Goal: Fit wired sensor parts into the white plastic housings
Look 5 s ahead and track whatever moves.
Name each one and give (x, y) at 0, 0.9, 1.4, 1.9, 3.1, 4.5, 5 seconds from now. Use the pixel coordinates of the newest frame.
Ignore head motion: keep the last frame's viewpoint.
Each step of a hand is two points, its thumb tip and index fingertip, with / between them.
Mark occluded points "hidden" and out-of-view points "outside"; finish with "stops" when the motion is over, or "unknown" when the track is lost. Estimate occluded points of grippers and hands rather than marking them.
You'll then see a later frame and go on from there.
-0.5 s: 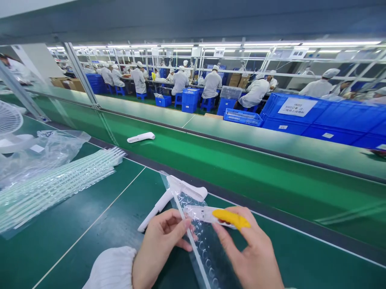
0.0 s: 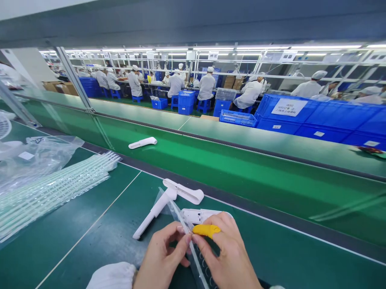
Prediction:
clear plastic sheet of round films: (192, 241) hidden hidden (193, 241) (191, 237) hidden (190, 229)
white plastic housing: (205, 217) (217, 220) (246, 224) (224, 231) (217, 235) (222, 239) (280, 184)
right hand: (198, 231)/(193, 235) (219, 211)/(214, 213) (256, 212)/(243, 222) (236, 222)/(227, 227) (238, 232)/(239, 251) (240, 245)/(235, 228) (293, 191)/(293, 184)

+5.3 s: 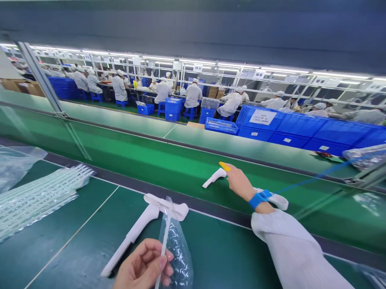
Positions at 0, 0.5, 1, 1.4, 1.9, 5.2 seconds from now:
clear plastic sheet of round films: (173, 254) (173, 256) (174, 264) (176, 265) (174, 269) (181, 262)
white plastic housing: (215, 176) (214, 231) (210, 253) (210, 253) (210, 253) (209, 207)
right hand: (234, 177)/(224, 167) (238, 231)/(234, 231) (189, 267)/(187, 270) (192, 258)/(187, 262) (187, 270)/(180, 275) (229, 217)/(226, 207)

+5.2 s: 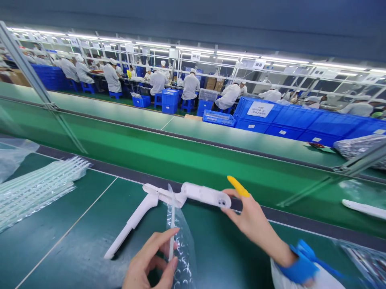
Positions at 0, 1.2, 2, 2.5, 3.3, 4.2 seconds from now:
clear plastic sheet of round films: (179, 245) (177, 239) (173, 246) (158, 238) (172, 233) (172, 233)
white plastic housing: (206, 195) (255, 187) stops
white plastic housing: (164, 195) (164, 195) (164, 195) (172, 196) (194, 243) (194, 245)
left hand: (173, 254)/(179, 231) (175, 245)/(171, 245) (171, 238)/(157, 217) (156, 231)/(164, 228) (176, 252)/(176, 231) (177, 258)/(178, 238)
right hand: (225, 204)/(222, 195) (187, 230)/(189, 227) (189, 230)/(186, 239) (184, 199)/(177, 198) (216, 237)/(210, 238) (228, 241)/(207, 240)

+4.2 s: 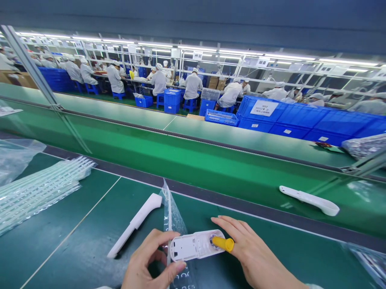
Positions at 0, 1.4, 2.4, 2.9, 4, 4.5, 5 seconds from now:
clear plastic sheet of round films: (175, 233) (182, 242) (169, 232) (143, 215) hidden hidden (162, 215)
white plastic housing: (197, 245) (203, 171) (219, 184) stops
white plastic housing: (135, 223) (135, 223) (135, 223) (135, 223) hidden hidden (184, 237)
left hand: (180, 258)/(181, 238) (174, 243)/(161, 210) (181, 252)/(178, 245) (139, 222)/(134, 206) unknown
right hand: (231, 242)/(210, 240) (215, 174)/(214, 174) (189, 245)/(185, 250) (179, 188)/(178, 192) unknown

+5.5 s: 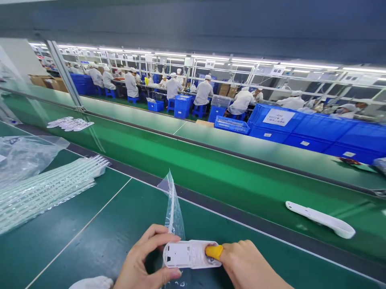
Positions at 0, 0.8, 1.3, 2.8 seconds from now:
clear plastic sheet of round films: (174, 225) (173, 228) (173, 232) (165, 238)
white plastic housing: (192, 254) (192, 252) (193, 245) (218, 184)
left hand: (180, 266)/(181, 246) (178, 260)/(178, 241) (176, 256)/(179, 241) (161, 225)/(146, 201)
right hand: (221, 257)/(220, 269) (219, 258)/(211, 234) (219, 245)/(210, 233) (232, 192)/(230, 186)

